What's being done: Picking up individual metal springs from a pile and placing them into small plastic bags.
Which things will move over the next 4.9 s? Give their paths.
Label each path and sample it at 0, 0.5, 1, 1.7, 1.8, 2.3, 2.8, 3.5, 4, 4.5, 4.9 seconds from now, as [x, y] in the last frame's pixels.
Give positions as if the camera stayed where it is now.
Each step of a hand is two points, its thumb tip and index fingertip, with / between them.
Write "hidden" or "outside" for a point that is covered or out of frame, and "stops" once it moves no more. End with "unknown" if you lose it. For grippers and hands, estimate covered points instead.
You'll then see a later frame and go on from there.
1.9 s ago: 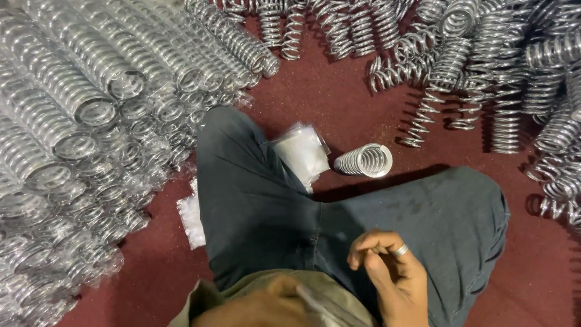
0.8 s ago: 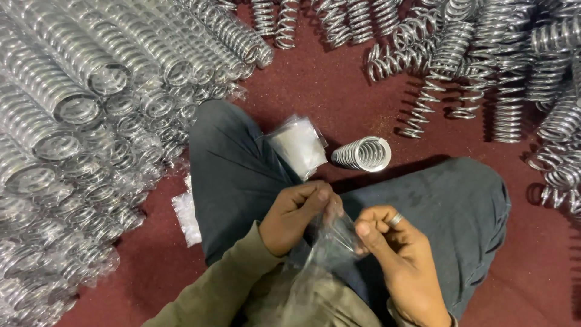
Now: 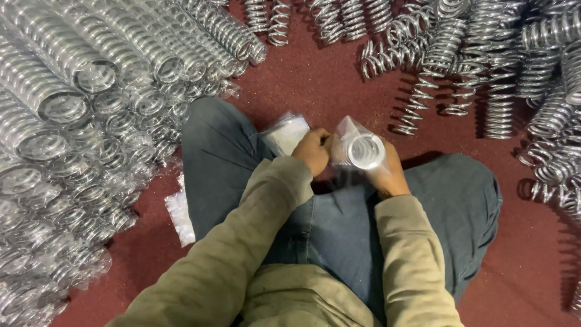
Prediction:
chrome coil spring: [358, 153] [359, 160] [354, 140] [355, 170] [359, 169] [365, 194] [341, 209] [360, 200] outside outside outside
clear plastic bag: [358, 154] [358, 156] [356, 130] [359, 152] [361, 154] [366, 173] [344, 201] [363, 196] outside outside outside
left hand: [335, 138]/[334, 144] [329, 153]/[328, 138] [354, 164]/[336, 133] [368, 161]/[360, 126] [361, 157]/[345, 137] [357, 167]/[338, 195] [365, 201]/[368, 190] [339, 240]/[325, 202] [112, 176]/[10, 123] [24, 102]/outside [269, 129]/[261, 126]
right hand: [356, 152]/[357, 154] [355, 154]/[362, 148] [335, 178]/[350, 151] [379, 156]/[403, 137] [374, 161]/[400, 142] [399, 154]/[392, 158] [344, 218]/[346, 208] [380, 211]/[375, 183] [289, 270]/[274, 229] [375, 192]/[374, 167] [396, 137]/[417, 111]

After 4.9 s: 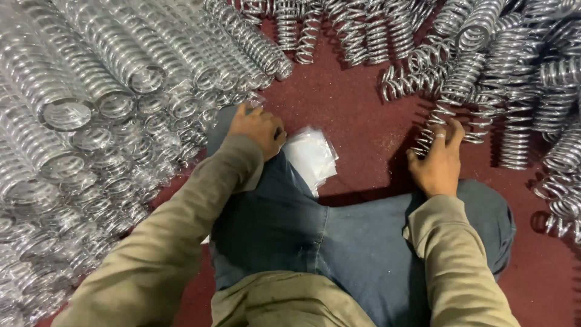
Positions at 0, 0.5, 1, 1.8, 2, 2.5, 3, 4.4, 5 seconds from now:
chrome coil spring: [438, 123] [385, 145] [363, 160] [369, 158] [369, 158] [369, 158] [369, 158] [356, 167] [368, 224]
clear plastic bag: hidden [309, 144] [305, 124] [361, 261] [338, 268] [365, 233] [366, 165] [356, 165] [368, 223]
left hand: [286, 135]/[279, 132] [300, 138]/[298, 131] [293, 115]/[298, 107] [363, 222]/[372, 212] [363, 230]/[371, 237] [361, 156]/[359, 164] [348, 145]/[348, 150] [355, 192]/[344, 149] [398, 219]/[390, 225]
right hand: [409, 152]/[431, 129] [356, 182]/[376, 163] [393, 145]/[387, 156] [387, 214]/[391, 217] [402, 218]/[402, 224] [397, 165]/[395, 169] [374, 159]/[373, 157] [379, 167]/[367, 155] [381, 218]/[390, 174]

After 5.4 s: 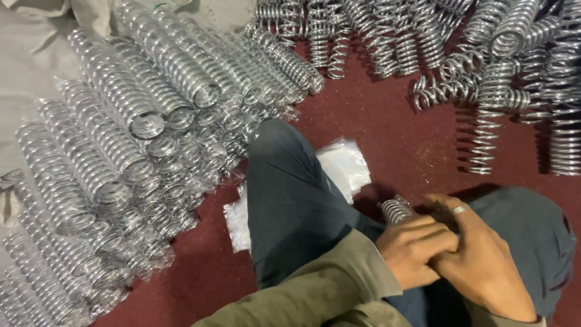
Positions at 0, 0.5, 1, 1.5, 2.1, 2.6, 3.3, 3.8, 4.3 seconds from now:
chrome coil spring: [404, 218] [388, 206] [27, 87] [100, 119] stops
clear plastic bag: [404, 218] [388, 206] [27, 87] [100, 119] stops
chrome coil spring: [488, 118] [488, 118] [488, 118] [486, 121] [426, 158] [413, 165] [426, 162] stops
clear plastic bag: hidden hidden hidden hidden [340, 160] [355, 127] [405, 248] [388, 225] [442, 180]
left hand: [444, 248]/[445, 251] [362, 235]/[359, 211] [112, 131]/[9, 108] [242, 158]/[249, 142] [327, 151]/[328, 146] [341, 117]/[348, 110] [428, 218]/[430, 204] [400, 169]/[402, 189] [422, 141]/[426, 146]
right hand: [441, 247]/[424, 202] [408, 237]/[392, 206] [328, 253]/[321, 216] [458, 164]/[503, 145] [407, 193]/[430, 174] [408, 145]/[434, 145] [455, 202]/[450, 202] [437, 198]/[434, 203] [454, 154]/[447, 155]

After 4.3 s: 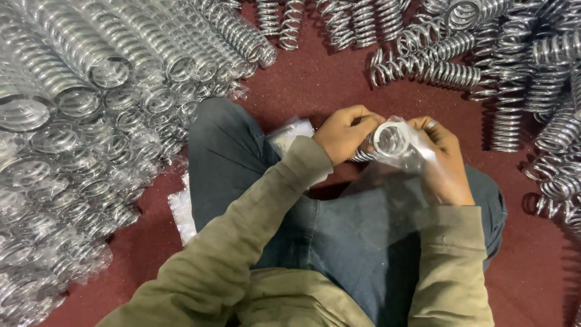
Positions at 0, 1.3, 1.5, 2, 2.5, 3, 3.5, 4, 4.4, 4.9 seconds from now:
chrome coil spring: [379, 143] [372, 153] [380, 117] [360, 203] [370, 235] [359, 213] [151, 178] outside hidden hidden
clear plastic bag: [395, 163] [374, 150] [382, 111] [361, 197] [367, 229] [359, 211] [174, 169] outside hidden hidden
chrome coil spring: [424, 57] [424, 57] [424, 57] [424, 57] [424, 57] [424, 57] [424, 57] [424, 57] [423, 57] [422, 74]
left hand: [376, 122]/[381, 127] [360, 167]/[354, 136] [364, 166]/[349, 144] [375, 209]/[380, 172] [387, 222]/[394, 214] [395, 264]/[397, 221] [233, 241]/[196, 178] outside [255, 158]/[257, 146] [286, 145]/[280, 132]
right hand: [407, 136]/[401, 136] [361, 180]/[368, 155] [342, 187]/[368, 154] [384, 187]/[380, 186] [390, 226]/[377, 223] [390, 232]/[374, 188] [273, 283]/[269, 223] [343, 229]/[336, 204] [381, 86]/[402, 71] [394, 95]/[416, 90]

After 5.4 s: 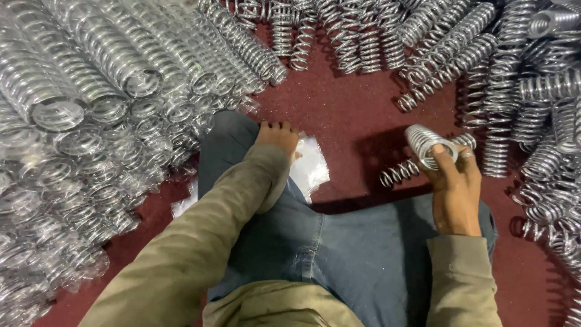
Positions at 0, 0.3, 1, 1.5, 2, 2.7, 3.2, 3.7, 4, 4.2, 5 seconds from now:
chrome coil spring: [430, 147] [384, 170] [376, 171] [376, 171] [376, 171] [376, 171] [370, 174] [373, 172] [375, 169] [378, 149] [376, 170]
clear plastic bag: [307, 163] [308, 157] [332, 142] [349, 273] [346, 253] [382, 189] [364, 166] [370, 166] [372, 169] [381, 144] [376, 163]
chrome coil spring: [427, 161] [440, 175] stops
left hand: [301, 155]/[292, 133] [295, 146]/[292, 134] [319, 124]/[333, 119] [368, 230]/[371, 214] [348, 185]/[350, 216] [360, 153]/[358, 158] [337, 170]/[334, 166] [348, 190]/[349, 159] [357, 186]/[349, 161] [359, 181]/[353, 156] [367, 155]/[371, 152]
right hand: [440, 146]/[444, 145] [391, 150]/[390, 160] [383, 174]/[414, 157] [396, 219]/[401, 219] [382, 223]/[379, 227] [386, 162]/[380, 163] [366, 168]/[367, 157] [376, 195]/[373, 180] [367, 191]/[371, 171] [350, 193]/[372, 163] [404, 166]/[407, 143]

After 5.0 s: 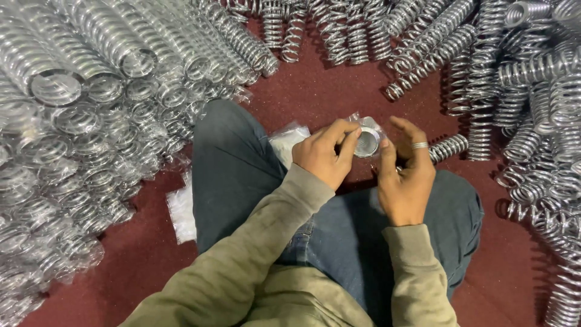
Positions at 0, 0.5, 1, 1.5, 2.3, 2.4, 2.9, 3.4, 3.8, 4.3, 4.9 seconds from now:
chrome coil spring: [365, 142] [354, 180] [369, 182] [364, 189] [356, 190] [332, 185] outside hidden hidden hidden hidden
clear plastic bag: [365, 139] [359, 178] [370, 183] [364, 190] [356, 190] [333, 185] outside hidden hidden hidden hidden
chrome coil spring: [430, 154] [430, 154] [430, 154] [430, 154] [430, 154] [430, 154] [430, 154] [430, 154] [425, 158] [412, 149] [371, 151]
clear plastic bag: hidden hidden hidden hidden hidden hidden hidden hidden [296, 156] [296, 147] [348, 134]
left hand: [357, 132]/[360, 130] [359, 202]/[357, 149] [381, 183]/[386, 175] [379, 188]/[383, 181] [341, 233]/[325, 198] [314, 221]/[303, 187] outside outside [282, 143]/[275, 127] [279, 129]/[280, 125] [325, 122]/[331, 110]
right hand: [391, 140]/[393, 117] [391, 161]/[392, 146] [358, 183]/[374, 182] [364, 179]/[379, 185] [383, 214]/[366, 188] [352, 218]/[344, 191] [328, 251]/[329, 200] [370, 197]/[381, 173] [377, 185]/[391, 175] [421, 133]/[433, 146] [367, 156]/[402, 124]

